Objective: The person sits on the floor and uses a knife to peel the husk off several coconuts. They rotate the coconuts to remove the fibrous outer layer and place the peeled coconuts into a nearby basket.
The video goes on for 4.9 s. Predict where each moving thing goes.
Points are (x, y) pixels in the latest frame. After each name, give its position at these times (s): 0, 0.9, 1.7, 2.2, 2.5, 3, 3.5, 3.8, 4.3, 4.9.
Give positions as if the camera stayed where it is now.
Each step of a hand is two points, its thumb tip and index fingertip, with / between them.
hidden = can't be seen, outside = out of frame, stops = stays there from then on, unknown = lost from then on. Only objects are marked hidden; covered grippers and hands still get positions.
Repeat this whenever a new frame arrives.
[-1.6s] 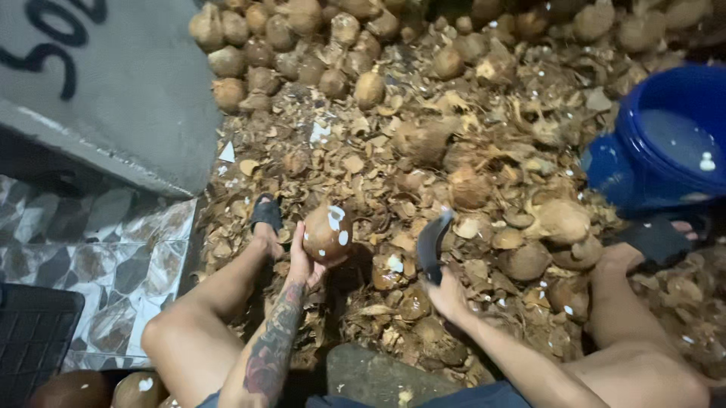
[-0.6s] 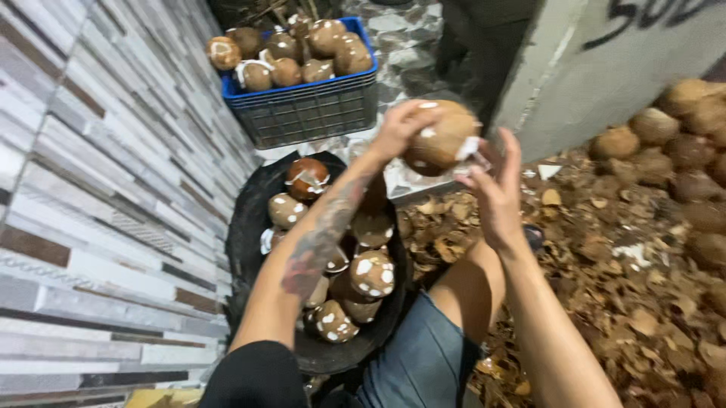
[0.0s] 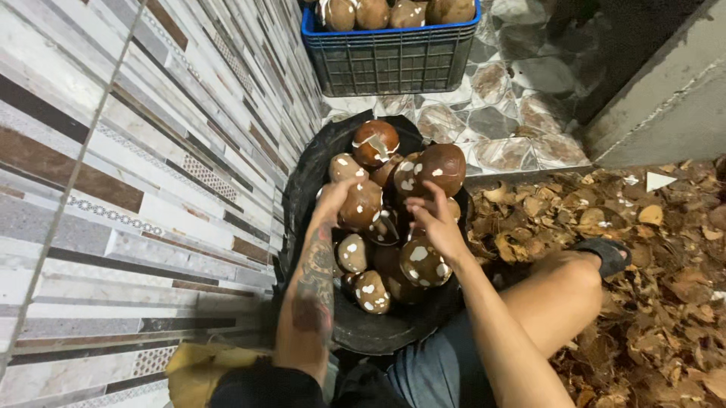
peeled coconut with white patches: (360, 203) (375, 204) hidden hidden hidden hidden hidden hidden hidden hidden
left hand: (375, 182)/(356, 191) (368, 192)/(351, 197) (544, 114)/(549, 106) outside outside outside outside outside outside outside
right hand: (415, 213)/(425, 186) (418, 232)/(423, 215) outside outside outside outside outside outside outside outside

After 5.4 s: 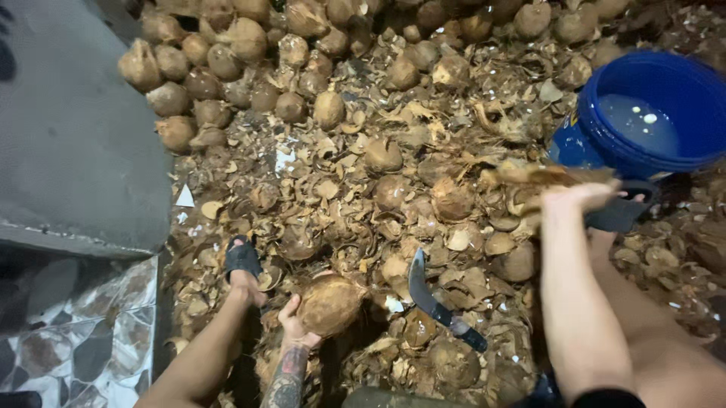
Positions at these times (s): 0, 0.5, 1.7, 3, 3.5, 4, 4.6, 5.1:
curved knife with dark handle: (434, 306) (429, 298) (388, 370) outside (449, 407) (400, 364) (408, 353) (403, 342)
brown fibrous coconut: (330, 304) (325, 297) (328, 308) (335, 318) (337, 314) (341, 312) (339, 321) (334, 312)
strip of fibrous coconut husk: (556, 181) (471, 165) stops
left hand: (298, 300)/(329, 279) (294, 277)/(325, 273) (309, 298)/(328, 288) (314, 298)/(340, 292) (318, 297)/(344, 293) (324, 299)/(342, 289) (319, 300)/(342, 292) (307, 301)/(336, 291)
right hand: (633, 186)/(614, 172) (441, 323)/(450, 309) (413, 407)/outside outside outside outside (420, 400)/(428, 407) (415, 397)/(422, 403)

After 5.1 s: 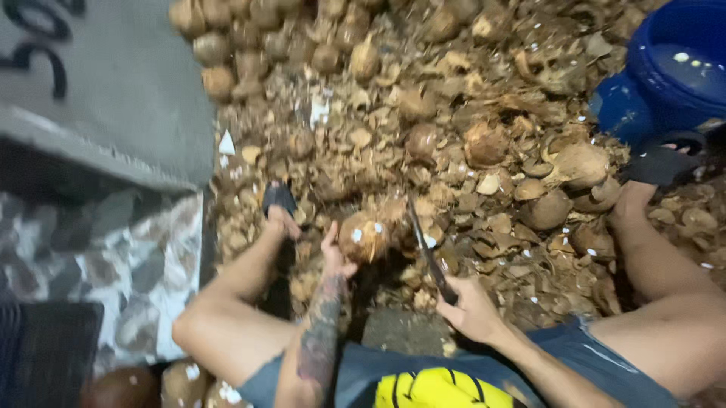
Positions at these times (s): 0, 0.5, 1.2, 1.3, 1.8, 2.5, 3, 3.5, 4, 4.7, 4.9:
curved knife with dark handle: (429, 252) (412, 272) (473, 263) (516, 365) (529, 350) (424, 299) (410, 280) (406, 275) (473, 353) (438, 288) (442, 260)
brown fibrous coconut: (363, 237) (372, 246) (370, 244) (371, 253) (369, 250) (370, 248) (368, 246) (371, 242) (366, 243) (375, 255) (374, 251)
left hand: (338, 229)/(364, 227) (355, 235)/(373, 231) (349, 230)/(373, 233) (354, 232)/(376, 233) (352, 232)/(373, 232) (349, 232)/(360, 227) (349, 230)/(373, 231) (355, 232)/(369, 228) (345, 233)/(363, 231) (356, 231)/(369, 236) (357, 233)/(374, 236)
right hand: (434, 312)/(440, 317) (431, 330)/(436, 333) (446, 327)/(448, 329) (437, 330)/(433, 320) (441, 328)/(447, 333) (431, 333)/(433, 334) (424, 327)/(425, 331) (428, 326)/(431, 330) (437, 324)/(434, 333) (434, 330)/(442, 334) (445, 330)/(454, 333)

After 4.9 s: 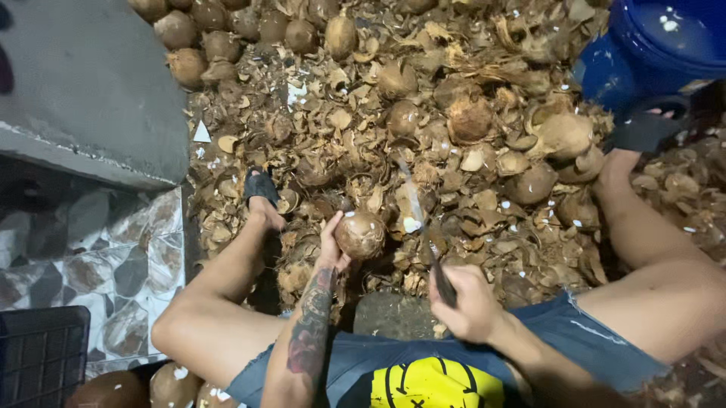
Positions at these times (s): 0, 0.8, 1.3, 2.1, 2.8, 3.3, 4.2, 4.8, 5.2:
curved knife with dark handle: (427, 238) (392, 243) (404, 237) (430, 238) (480, 312) (452, 236) (414, 244) (408, 252) (403, 258)
brown fibrous coconut: (360, 235) (345, 224) (351, 228) (354, 229) (356, 231) (359, 229) (354, 229) (359, 230) (360, 233)
left hand: (341, 218)/(359, 219) (318, 216)/(341, 216) (330, 212)/(357, 208) (332, 217)/(355, 215) (339, 218)/(355, 216) (342, 217)/(357, 218) (333, 217)/(356, 213) (336, 218)/(357, 218) (345, 218)/(358, 222)
right hand: (433, 308)/(443, 310) (395, 326)/(399, 323) (427, 288)/(418, 275) (426, 308)/(432, 309) (425, 306)/(433, 309) (429, 300)/(431, 304) (432, 296)/(431, 302) (419, 310)/(417, 308) (428, 300)/(426, 303)

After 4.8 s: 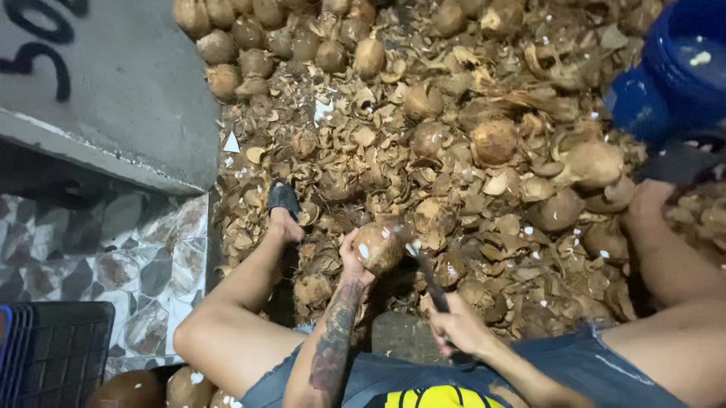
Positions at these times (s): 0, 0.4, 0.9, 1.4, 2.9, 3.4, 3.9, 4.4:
curved knife with dark handle: (427, 274) (420, 280) (477, 371) (458, 254) (434, 261) (418, 270) (441, 309) (428, 286)
left hand: (357, 234)/(377, 235) (365, 234)/(378, 239) (363, 232)/(381, 238) (364, 236)/(383, 240) (337, 235)/(371, 227) (357, 233)/(380, 234) (338, 234)/(369, 216) (369, 235)/(383, 239)
right hand: (434, 334)/(431, 332) (442, 326)/(440, 328) (439, 336)/(440, 339) (450, 329)/(460, 336) (442, 313)/(447, 310) (435, 328)/(438, 330) (437, 332)/(437, 329) (443, 334)/(441, 331)

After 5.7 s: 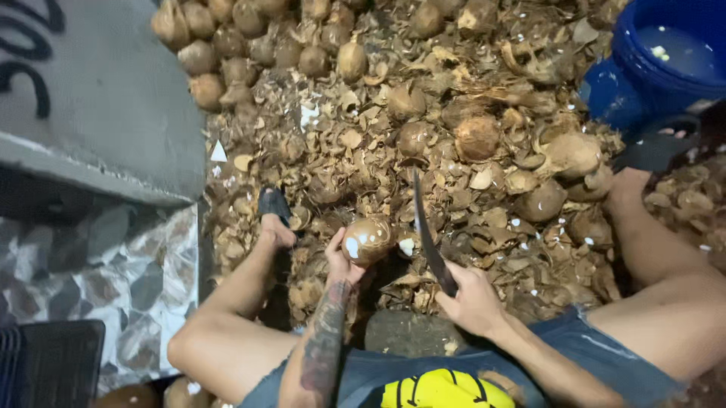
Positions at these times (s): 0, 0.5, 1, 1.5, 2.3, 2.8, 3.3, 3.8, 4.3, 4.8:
curved knife with dark handle: (431, 247) (435, 244) (420, 269) (436, 297) (399, 280) (508, 268) (428, 265) (435, 257) (428, 219) hidden
brown fibrous coconut: (368, 241) (360, 244) (368, 249) (365, 251) (361, 238) (357, 252) (366, 251) (372, 253) (375, 260) (342, 222)
left hand: (343, 233)/(364, 227) (334, 235)/(366, 227) (349, 236)/(367, 228) (350, 235)/(371, 233) (339, 224)/(364, 222) (331, 228)/(361, 221) (350, 232)/(368, 234) (359, 230)/(373, 232) (367, 240)/(377, 245) (316, 206)/(342, 204)
right hand: (437, 297)/(442, 300) (439, 298)/(439, 294) (430, 319)/(433, 321) (437, 322)/(439, 324) (430, 332)/(424, 327) (449, 308)/(454, 309) (441, 305)/(437, 305) (438, 297)/(442, 295) (448, 253)/(447, 233) (358, 212)/(357, 198)

